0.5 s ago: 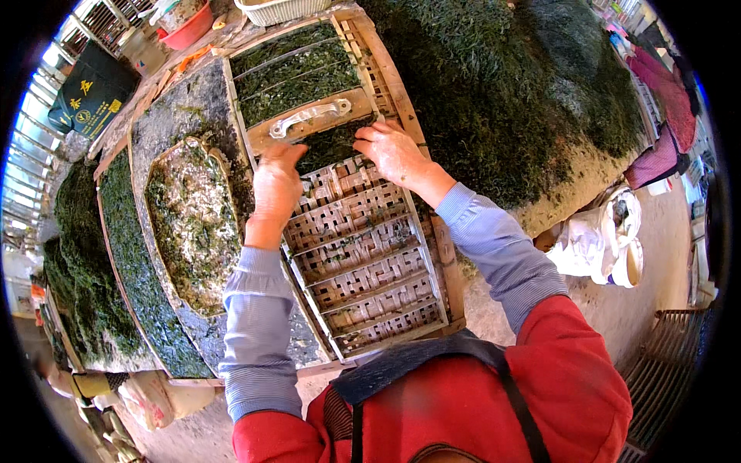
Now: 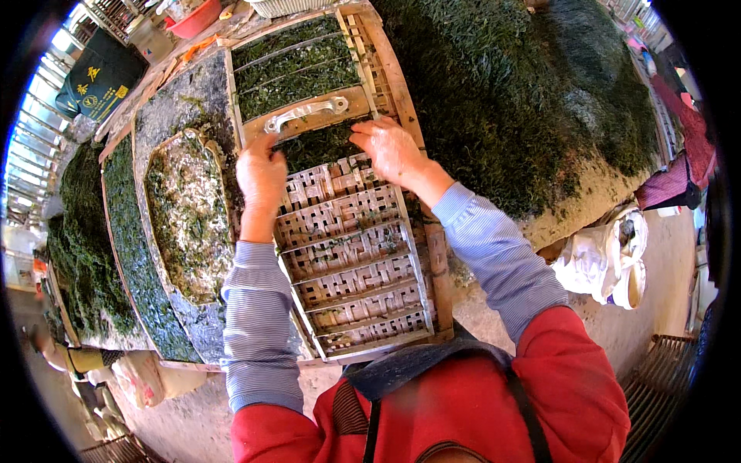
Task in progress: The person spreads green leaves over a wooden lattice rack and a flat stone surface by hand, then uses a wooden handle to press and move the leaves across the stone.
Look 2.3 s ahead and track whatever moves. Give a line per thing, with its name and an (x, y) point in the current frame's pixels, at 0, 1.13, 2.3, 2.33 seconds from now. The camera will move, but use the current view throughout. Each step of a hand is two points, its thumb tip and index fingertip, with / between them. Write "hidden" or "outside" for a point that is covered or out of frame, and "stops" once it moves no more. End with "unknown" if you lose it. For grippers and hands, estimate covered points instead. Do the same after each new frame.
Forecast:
wooden press board with metal handle: (306, 115) (306, 115) (320, 149) (318, 152)
left hand: (282, 152)/(281, 138) (279, 180)/(281, 172) (303, 171)/(279, 123) (308, 173)/(284, 123)
right hand: (372, 146)/(361, 141) (329, 151)/(334, 152) (311, 157)/(309, 146) (306, 158)/(307, 149)

